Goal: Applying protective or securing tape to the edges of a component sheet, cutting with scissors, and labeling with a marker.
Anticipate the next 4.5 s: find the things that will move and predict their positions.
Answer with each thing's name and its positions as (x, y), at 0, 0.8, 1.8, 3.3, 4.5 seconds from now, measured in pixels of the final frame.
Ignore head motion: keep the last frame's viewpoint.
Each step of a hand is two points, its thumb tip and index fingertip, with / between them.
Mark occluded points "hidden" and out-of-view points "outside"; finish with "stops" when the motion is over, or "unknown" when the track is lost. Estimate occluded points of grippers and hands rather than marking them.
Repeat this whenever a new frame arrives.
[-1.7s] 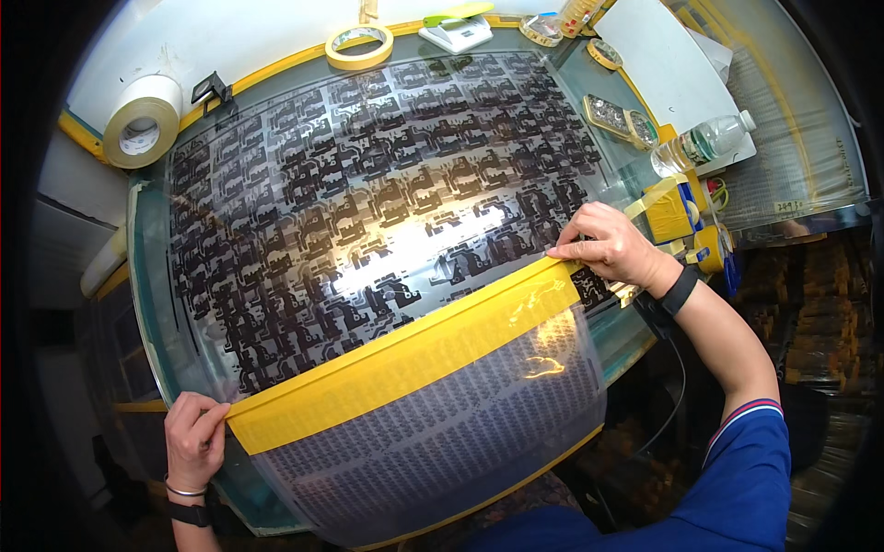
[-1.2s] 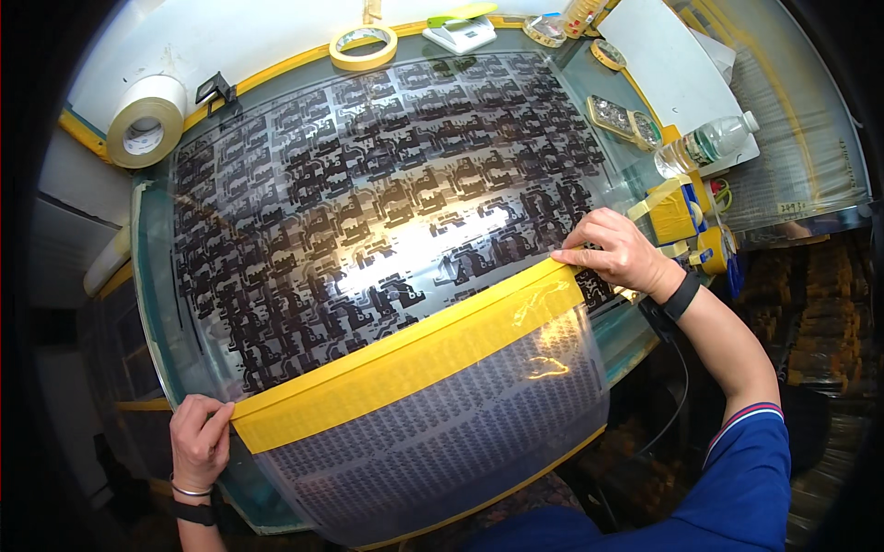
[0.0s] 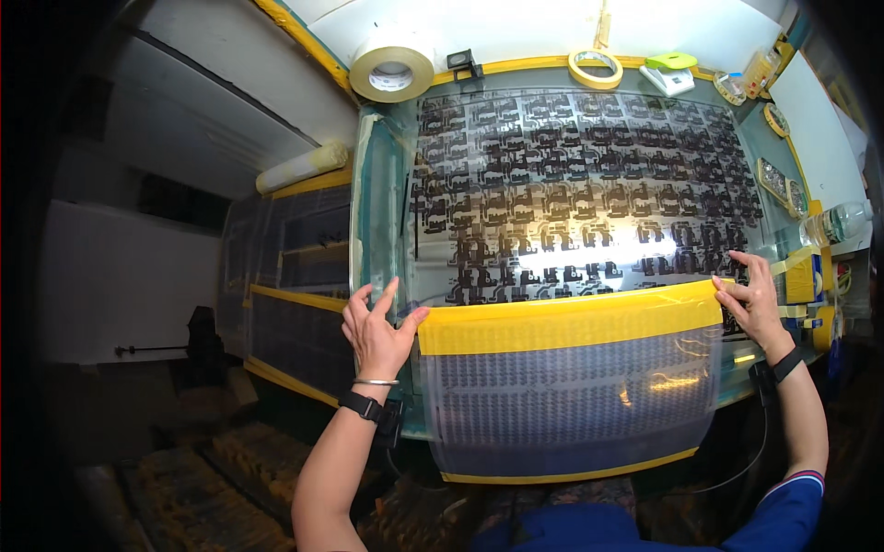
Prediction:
clear printed sheet with yellow taped edges: (570, 391) (588, 389) (581, 385) (711, 301) (670, 330)
blue-handled scissors: (837, 324) (837, 324) (837, 324) (837, 324) (668, 483)
left hand: (421, 313)/(391, 282) (478, 344)/(443, 295) (458, 336)/(419, 290) (542, 450)/(548, 443) (542, 449)/(544, 445)
right hand: (723, 296)/(721, 281) (742, 257)/(742, 242) (702, 332)/(743, 293) (771, 351)/(758, 343) (669, 499)/(673, 482)

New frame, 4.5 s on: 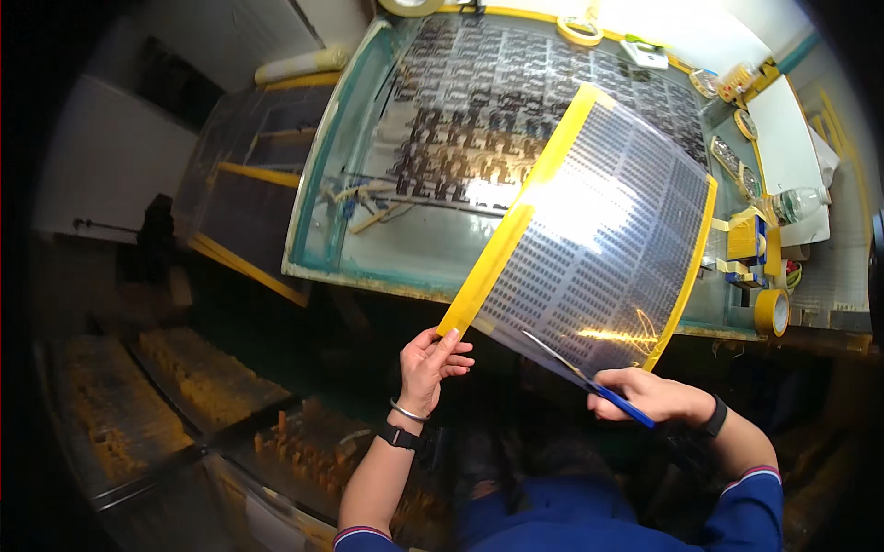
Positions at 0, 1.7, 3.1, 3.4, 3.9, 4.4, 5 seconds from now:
blue-handled scissors: (591, 382) (531, 364) (522, 361) (520, 361) (515, 359) (509, 355) (586, 308)
small yellow tape offcut: hidden hidden hidden hidden hidden (446, 327) (468, 373)
right hand: (592, 413)/(595, 406) (530, 386)/(561, 391) (518, 380)/(558, 386) (519, 381)/(557, 385) (511, 378)/(555, 383) (505, 375)/(550, 380) (565, 350)/(589, 342)

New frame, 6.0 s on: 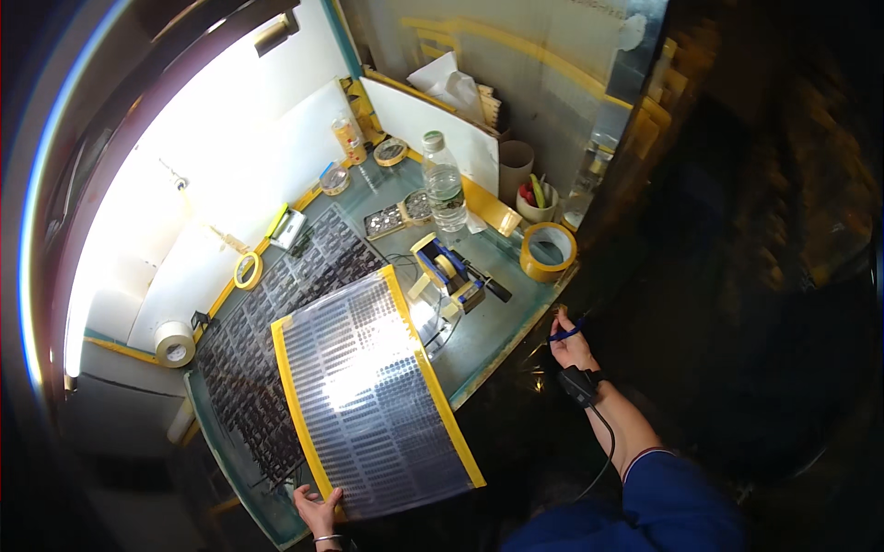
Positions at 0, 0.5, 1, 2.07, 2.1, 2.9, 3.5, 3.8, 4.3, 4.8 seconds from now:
clear printed sheet with yellow taped edges: (370, 397) (373, 396) (338, 399) (290, 432) (291, 432) (274, 442) stops
blue-handled scissors: (558, 335) (566, 325) (630, 346) (269, 279) (268, 280) (268, 500) (365, 476) (384, 447) (376, 439) (383, 446)
narrow pale yellow tape roll: (247, 270) (247, 270) (247, 270) (263, 262) (263, 262) outside (360, 522) (362, 482) (379, 459) (384, 465)
left hand: (337, 491)/(302, 489) (337, 489)/(327, 489) (284, 491)/(280, 481) (354, 540)/(351, 534) (355, 541)/(352, 535) outside/(254, 540) (362, 531)/(345, 525) (367, 498)/(348, 494) (320, 508)/(317, 511) (376, 480)/(370, 475)
right hand: (562, 313)/(561, 310) (565, 308)/(565, 319) (613, 354)/(618, 361) (271, 274)/(272, 272) (273, 273)/(273, 270) (316, 551)/(298, 530) (405, 528)/(381, 498) (413, 498)/(389, 464) (408, 479)/(399, 445) (416, 488)/(412, 448)

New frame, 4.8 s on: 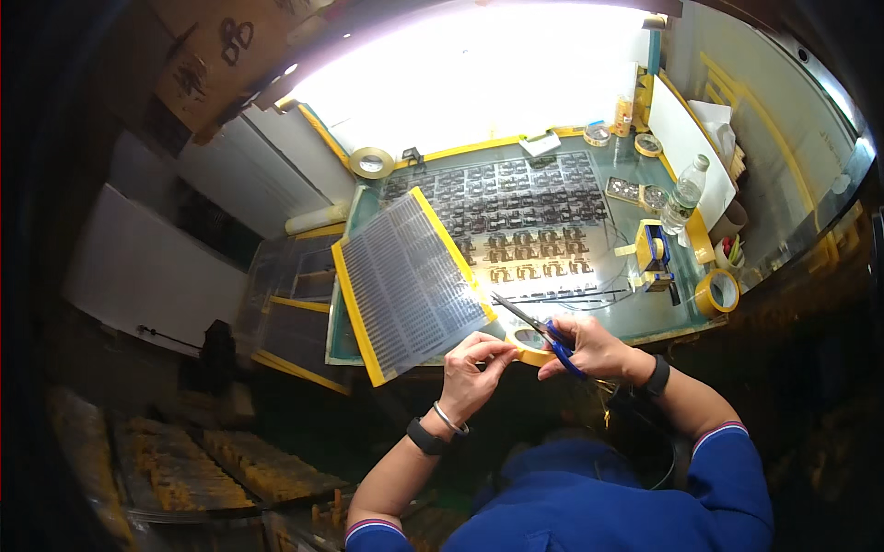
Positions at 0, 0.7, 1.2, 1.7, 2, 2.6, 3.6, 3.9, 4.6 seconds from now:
blue-handled scissors: (541, 331) (566, 341) (569, 342) (567, 395) (562, 393) (562, 393) (424, 309) (463, 188) (482, 170)
narrow pale yellow tape roll: (532, 345) (577, 323) (571, 318) (563, 322) (563, 322) (563, 322) (390, 329) (473, 181) (494, 149)
pale yellow tape strip: hidden (532, 359) (518, 363) (518, 367) (513, 371) (487, 367) (367, 293) (327, 320) (319, 324)
left hand: (514, 353)/(512, 347) (502, 366)/(501, 367) (495, 371)/(496, 372) (489, 382)/(494, 384) (486, 385)/(492, 386) (462, 375)/(466, 376) (385, 327)/(367, 312) (326, 350)/(324, 342) (315, 357)/(312, 349)
right hand: (541, 377)/(555, 349) (574, 354)/(587, 340) (565, 352)/(581, 334) (564, 405)/(562, 418) (556, 402)/(554, 413) (559, 417)/(572, 409) (421, 341)/(421, 329) (479, 197)/(481, 189) (480, 184)/(503, 179)

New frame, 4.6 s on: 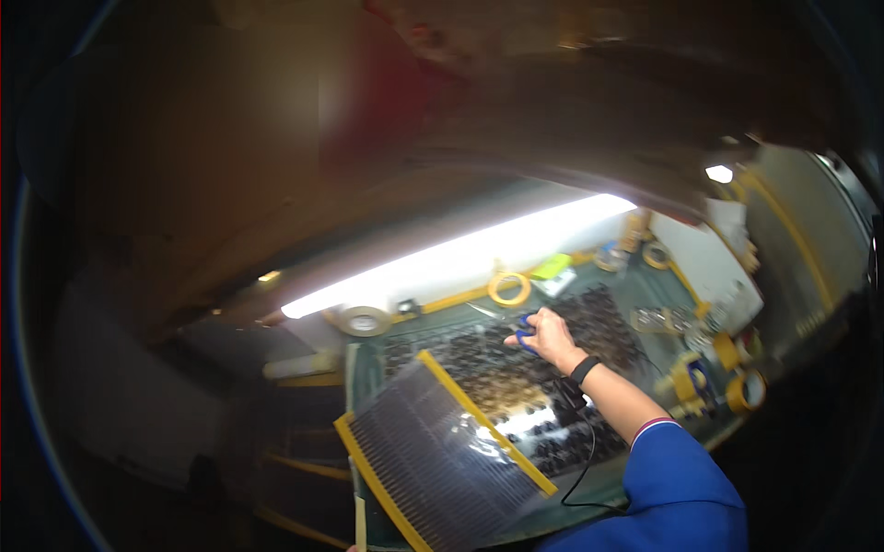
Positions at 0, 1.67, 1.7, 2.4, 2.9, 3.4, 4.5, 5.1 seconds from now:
blue-handled scissors: (511, 324) (673, 434) stops
pale yellow tape strip: (360, 523) (513, 503) stops
black marker: (712, 407) (712, 407) (712, 407) (712, 407) (712, 407) (712, 407) (735, 411) (560, 532)
left hand: outside/(359, 548) (495, 509)/(490, 516) (495, 510)/(490, 516) (497, 508)/(492, 516) (470, 521)/(453, 519) (524, 531)/(502, 508) (550, 507)/(521, 485) (532, 549)/(524, 546)
right hand: (511, 341)/(534, 330) (531, 486)/(531, 471) (530, 486)/(530, 469) (533, 485)/(535, 469) (544, 473)/(547, 457) (538, 514)/(531, 477) (735, 417)/(739, 408) (558, 533)/(553, 531)

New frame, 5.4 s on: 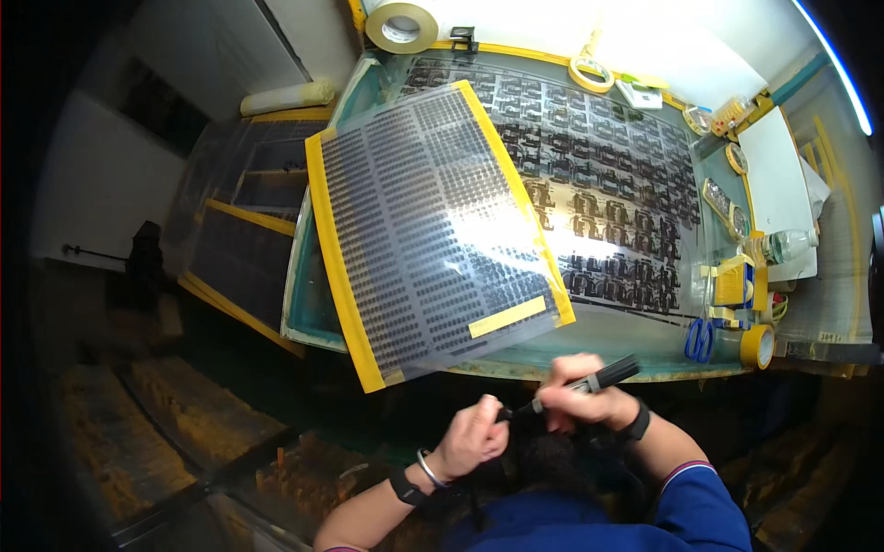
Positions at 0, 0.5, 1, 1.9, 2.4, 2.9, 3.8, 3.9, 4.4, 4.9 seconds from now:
black marker: (580, 386) (556, 324) (532, 350) (526, 357) (536, 364) (533, 354) (544, 352) (543, 353) (561, 344) (548, 347)
left hand: (491, 400)/(490, 431) (506, 374)/(490, 374) (485, 381)/(470, 380) (486, 381)/(471, 381) unknown
right hand: (550, 387)/(561, 391) (520, 322)/(526, 318) (496, 342)/(510, 336) (491, 344)/(505, 338) (499, 349)/(513, 345) (495, 342)/(510, 336) (510, 339)/(523, 335) (509, 340)/(522, 336) (525, 333)/(539, 330) (518, 333)/(531, 330)

